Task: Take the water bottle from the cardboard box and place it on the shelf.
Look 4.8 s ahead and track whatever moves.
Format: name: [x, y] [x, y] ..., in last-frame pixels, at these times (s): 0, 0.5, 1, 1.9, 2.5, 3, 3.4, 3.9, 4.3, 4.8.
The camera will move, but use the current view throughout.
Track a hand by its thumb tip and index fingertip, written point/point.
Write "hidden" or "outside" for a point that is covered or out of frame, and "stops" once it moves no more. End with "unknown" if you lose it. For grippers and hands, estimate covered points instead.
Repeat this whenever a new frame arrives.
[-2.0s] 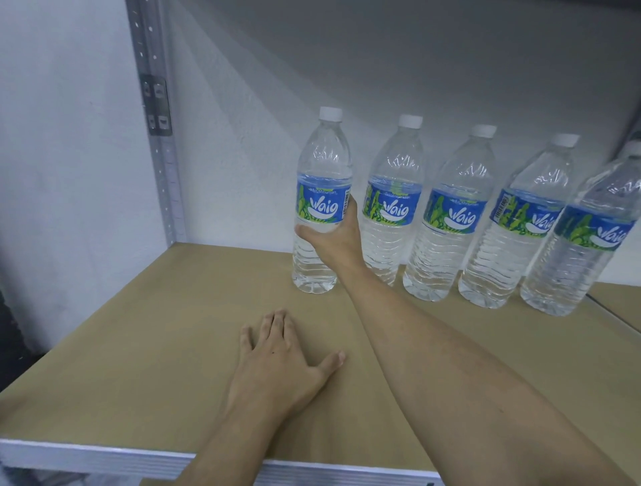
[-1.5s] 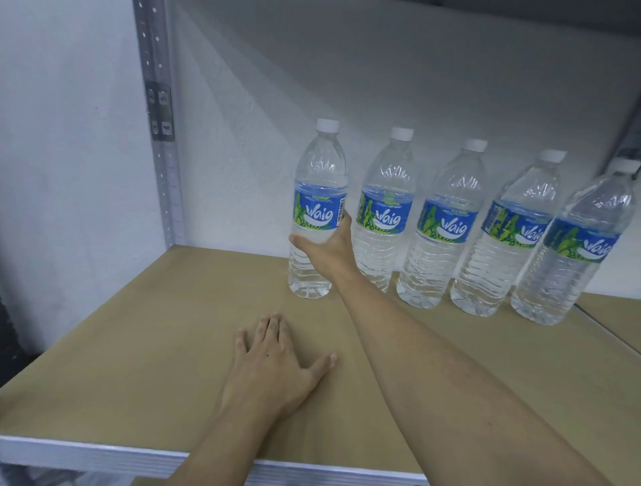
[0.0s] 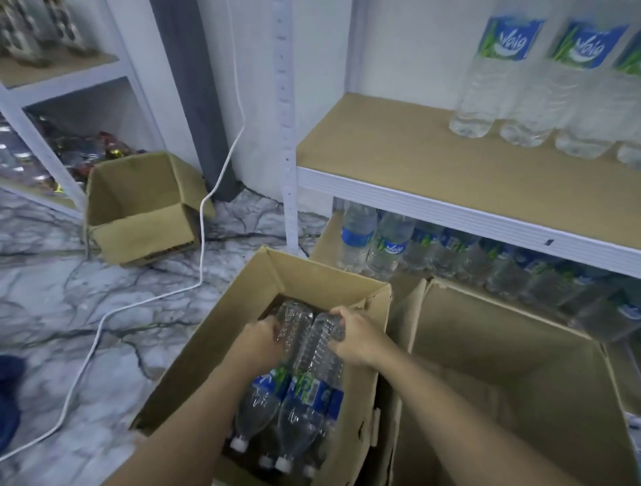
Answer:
clear water bottle with blue label: [309, 389] [305, 383] [310, 385] [323, 335] [327, 329] [318, 335] [317, 335] [321, 340] [323, 328] [367, 267]
clear water bottle with blue label: [269, 376] [271, 369] [270, 370] [279, 330] [290, 322] [270, 352] [270, 376] [268, 369] [258, 383] [297, 252]
left hand: [280, 343]/[280, 329] [282, 376]/[268, 343] [282, 394]/[266, 374] [281, 301]/[285, 324] [300, 348]/[282, 303] [282, 361]/[271, 347] [286, 377]/[266, 364] [285, 380]/[274, 367] [283, 387]/[262, 378] [327, 293]/[284, 246]
right hand: [330, 343]/[331, 310] [331, 388]/[300, 349] [317, 401]/[283, 392] [311, 342]/[325, 314] [317, 327]/[338, 304] [305, 330]/[326, 315] [298, 327]/[333, 315] [297, 349]/[329, 329] [299, 340]/[331, 314] [331, 283]/[380, 249]

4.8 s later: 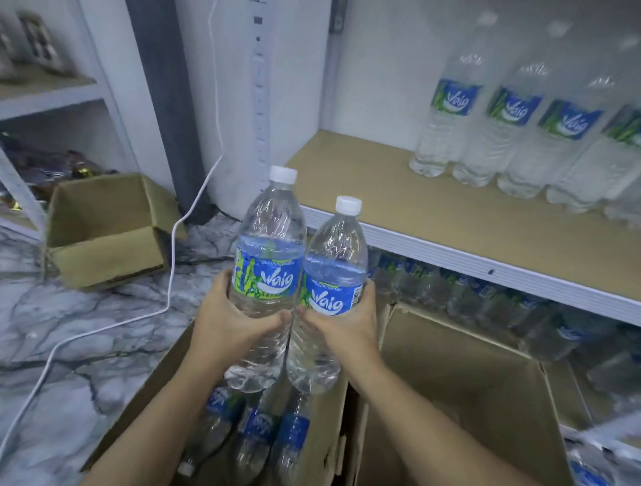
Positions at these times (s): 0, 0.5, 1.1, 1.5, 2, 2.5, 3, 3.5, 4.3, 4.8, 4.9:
clear water bottle with blue label: [330, 296] [421, 160] [422, 98] [403, 85] [403, 95] stops
clear water bottle with blue label: [266, 281] [363, 131] [378, 66] [355, 71] [356, 60] [356, 66] [356, 70] [358, 71] [359, 80] stops
left hand: [293, 319]/[255, 274] [392, 185]/[361, 135] [403, 106]/[364, 67] [376, 110]/[342, 73] [376, 104]/[343, 64] [375, 110]/[343, 71] [375, 111]/[342, 74] [375, 105]/[345, 75] [373, 104]/[349, 81] [369, 110]/[342, 86] [369, 110]/[344, 89]
right hand: [298, 310]/[344, 278] [389, 176]/[428, 140] [397, 105]/[434, 77] [385, 90]/[420, 71] [384, 99]/[419, 81] [381, 101]/[415, 80] [377, 100]/[417, 81] [390, 155]/[401, 146] [389, 176]/[394, 175] stops

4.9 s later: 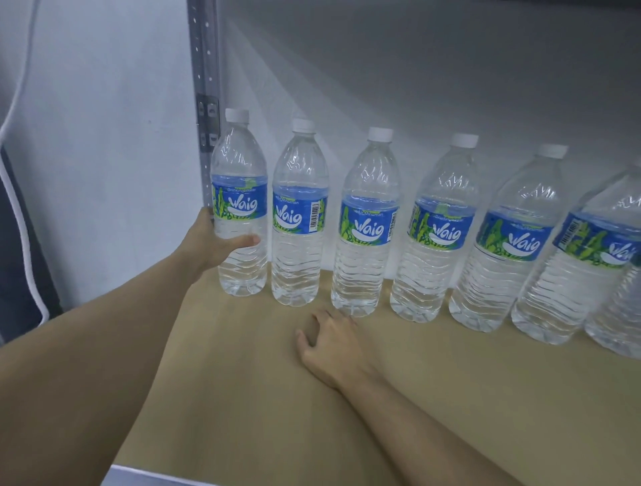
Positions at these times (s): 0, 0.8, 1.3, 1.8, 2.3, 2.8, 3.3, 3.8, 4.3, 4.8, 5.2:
clear water bottle with blue label: [239, 203] [242, 204] [186, 342] stops
left hand: [260, 239]/[228, 212] [262, 236]/[228, 213] [238, 280]/[216, 253] outside/[97, 461] outside outside outside outside outside outside outside
right hand: [299, 329]/[313, 322] [299, 330]/[312, 323] [306, 324]/[318, 326] [261, 484]/[277, 442] outside outside outside outside outside outside outside

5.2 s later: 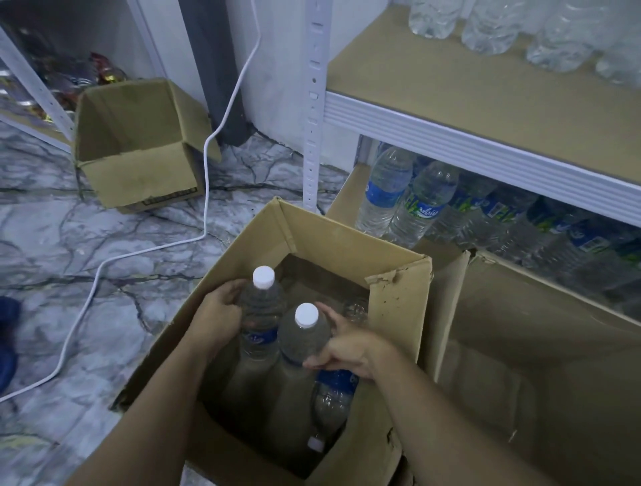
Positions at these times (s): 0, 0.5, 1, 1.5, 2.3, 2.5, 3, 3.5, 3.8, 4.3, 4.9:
clear water bottle with blue label: [302, 343] [310, 333] [317, 320] [343, 288] outside hidden outside outside outside outside outside
clear water bottle with blue label: [259, 321] [267, 319] [272, 307] [279, 274] outside outside outside outside outside outside outside
left hand: [244, 313]/[245, 281] [284, 343]/[261, 281] [294, 327]/[265, 284] [307, 289]/[275, 258] outside unknown
right hand: [305, 367]/[308, 306] [287, 348]/[331, 301] [287, 334]/[331, 310] [307, 298]/[354, 267] outside unknown

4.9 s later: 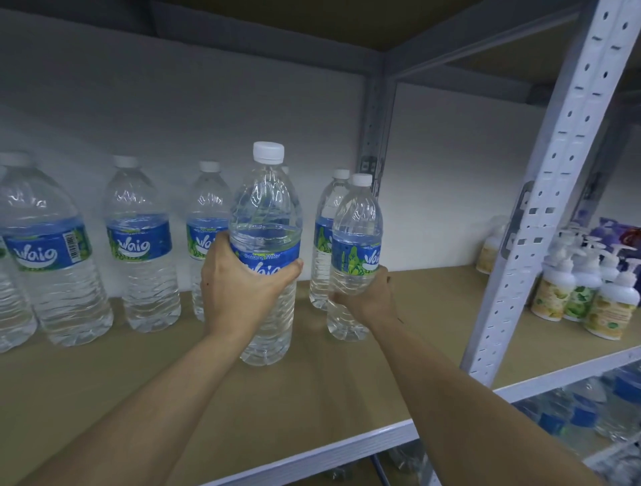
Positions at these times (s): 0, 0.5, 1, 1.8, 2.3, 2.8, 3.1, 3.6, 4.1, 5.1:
clear water bottle with blue label: [266, 255] [280, 260] [293, 256] [295, 261] stops
left hand: [301, 261]/[251, 236] [314, 266]/[267, 241] [325, 259]/[279, 236] [324, 286]/[283, 249] [321, 289]/[280, 249] [319, 297]/[277, 263] [308, 319]/[261, 277] [72, 435]/[77, 397] unknown
right hand: [327, 294]/[368, 269] [325, 294]/[369, 273] [345, 341]/[365, 326] [348, 339]/[365, 326] [351, 336]/[364, 328] [352, 339]/[365, 329] [353, 340]/[364, 338] [292, 395]/[302, 377] outside outside

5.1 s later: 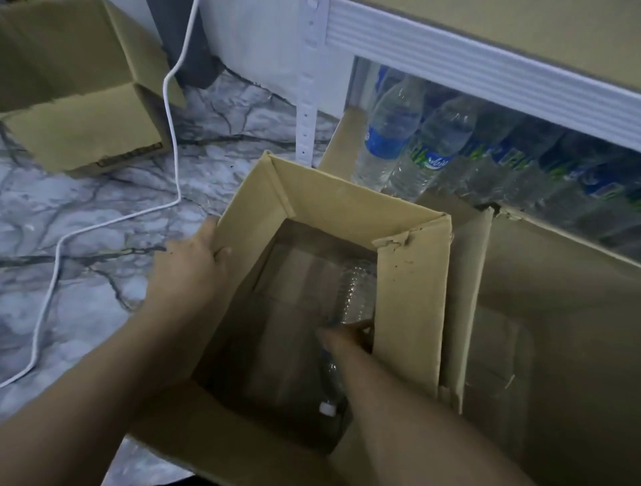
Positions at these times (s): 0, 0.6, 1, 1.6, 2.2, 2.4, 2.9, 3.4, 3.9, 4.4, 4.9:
clear water bottle with blue label: [348, 331] [324, 327] [319, 343] [301, 315] [303, 319] [297, 314] [298, 282] outside hidden hidden outside
left hand: [225, 244]/[212, 223] [222, 241]/[208, 236] [225, 239]/[214, 223] [228, 234]/[215, 225] [225, 238]/[214, 231] [225, 235]/[214, 225] [228, 228]/[215, 226] [495, 118]/[445, 77] outside outside outside
right hand: [330, 329]/[367, 327] [293, 325]/[337, 323] [302, 318]/[321, 335] [323, 315]/[307, 306] [278, 349]/[311, 296] [279, 344]/[308, 296] [272, 310]/[302, 274] [509, 228]/[562, 156] outside outside outside

